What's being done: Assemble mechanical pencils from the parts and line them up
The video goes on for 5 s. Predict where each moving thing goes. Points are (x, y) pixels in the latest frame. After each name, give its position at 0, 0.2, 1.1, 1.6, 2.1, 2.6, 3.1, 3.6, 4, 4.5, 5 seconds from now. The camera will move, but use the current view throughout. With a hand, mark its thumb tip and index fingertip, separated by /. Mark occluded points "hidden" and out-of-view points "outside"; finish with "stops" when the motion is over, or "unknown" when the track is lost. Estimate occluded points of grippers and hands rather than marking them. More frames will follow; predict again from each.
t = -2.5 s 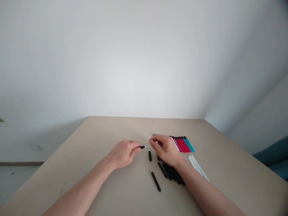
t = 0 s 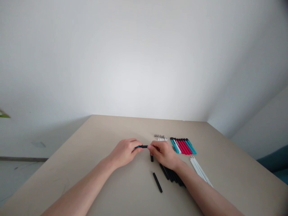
teal and black mechanical pencil: (138, 146) (138, 147) (140, 135) (137, 135) (137, 136) (137, 136) (136, 139) (138, 143) (138, 146) (140, 142) (134, 135)
silver cone tip: (148, 147) (147, 147) (153, 140) (151, 143) (150, 145) (148, 150) (146, 155) (143, 161) (140, 166) (141, 162) (134, 152)
left hand: (142, 148)/(143, 148) (142, 149)/(144, 149) (135, 131)/(132, 131) (133, 130)/(130, 130) (133, 130)/(130, 131) (134, 130)/(129, 132) (135, 131)/(130, 133) (138, 135)/(135, 125) (139, 136)/(137, 125) (143, 141)/(143, 138) (135, 134)/(135, 133)
right hand: (149, 147)/(151, 153) (149, 146)/(150, 153) (153, 139)/(155, 148) (147, 145)/(150, 151) (147, 145)/(151, 154) (148, 144)/(152, 155) (143, 149)/(144, 154) (142, 153)/(144, 163) (141, 156)/(143, 166) (141, 155)/(143, 162) (140, 156)/(140, 158)

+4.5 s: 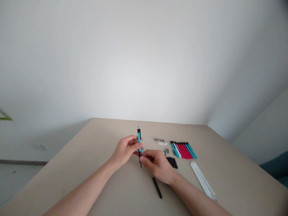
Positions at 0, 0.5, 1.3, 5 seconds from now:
teal and black mechanical pencil: (140, 145) (134, 138) (111, 133) (109, 139)
silver cone tip: (141, 166) (133, 156) hidden (105, 149)
left hand: (143, 145)/(143, 142) (135, 137)/(135, 136) (112, 135)/(111, 138) (104, 98)/(106, 75)
right hand: (141, 159)/(143, 166) (140, 160)/(140, 162) (142, 158)/(141, 160) unknown

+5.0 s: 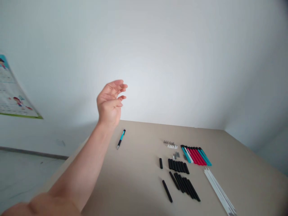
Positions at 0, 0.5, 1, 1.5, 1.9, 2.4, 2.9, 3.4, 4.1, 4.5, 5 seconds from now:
teal pencil barrel: (206, 156) (206, 156) (206, 156) (206, 157) (206, 158) (207, 159) (206, 152) (153, 155) (148, 151) stops
left hand: (120, 103)/(122, 84) (136, 118)/(139, 113) (129, 136)/(132, 133) (132, 138)/(135, 138) (139, 143)/(142, 144) (141, 145)/(143, 146) (142, 146)/(145, 148) (148, 157)/(154, 153) (144, 153)/(146, 153) stops

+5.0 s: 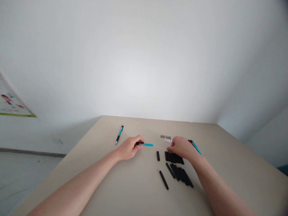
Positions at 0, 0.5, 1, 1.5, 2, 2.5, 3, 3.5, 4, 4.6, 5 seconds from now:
bunch of white refill tubes: (207, 172) (207, 172) (207, 172) (207, 172) (207, 172) (211, 179) (194, 174) stops
white refill tube: hidden hidden hidden hidden hidden hidden hidden hidden (189, 155) (154, 140) (152, 141)
right hand: (170, 149)/(172, 149) (168, 148)/(171, 150) (158, 136)/(157, 139) (155, 139)/(153, 140) (154, 140)/(150, 139) (204, 168)/(212, 171) (191, 166)/(192, 169) (192, 164)/(196, 171) (186, 147)/(189, 155) (159, 138)/(159, 142) (157, 139)/(158, 143)

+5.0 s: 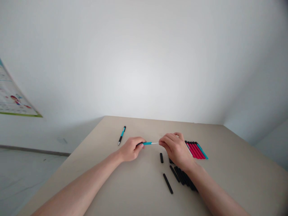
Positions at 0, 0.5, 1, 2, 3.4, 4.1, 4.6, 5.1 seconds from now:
white refill tube: (156, 143) (155, 145) (151, 146) stops
left hand: (144, 145)/(146, 148) (146, 146)/(151, 146) (146, 147)/(150, 147) (145, 147)/(145, 152) (145, 147)/(142, 153) stops
right hand: (161, 140)/(161, 145) (154, 145)/(154, 143) (156, 146)/(156, 150) (170, 134)/(169, 138) (174, 144)/(173, 146) (170, 149)/(168, 150) (179, 143)/(178, 145) (176, 148)/(177, 150)

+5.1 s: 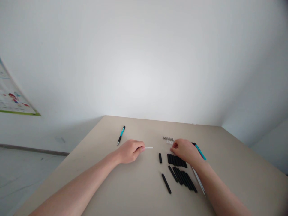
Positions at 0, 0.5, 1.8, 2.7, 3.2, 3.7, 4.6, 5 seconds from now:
black pencil tube: hidden hidden hidden hidden (171, 166) (162, 154) (160, 148) (160, 150)
small metal spring: (171, 148) (162, 146) (152, 149) stops
right hand: (175, 148)/(175, 150) (164, 145)/(163, 148) (159, 145)/(157, 146) (171, 145)/(170, 147) (172, 168)/(172, 171) (163, 151)/(163, 153) (157, 150)/(155, 150) (157, 150)/(155, 151)

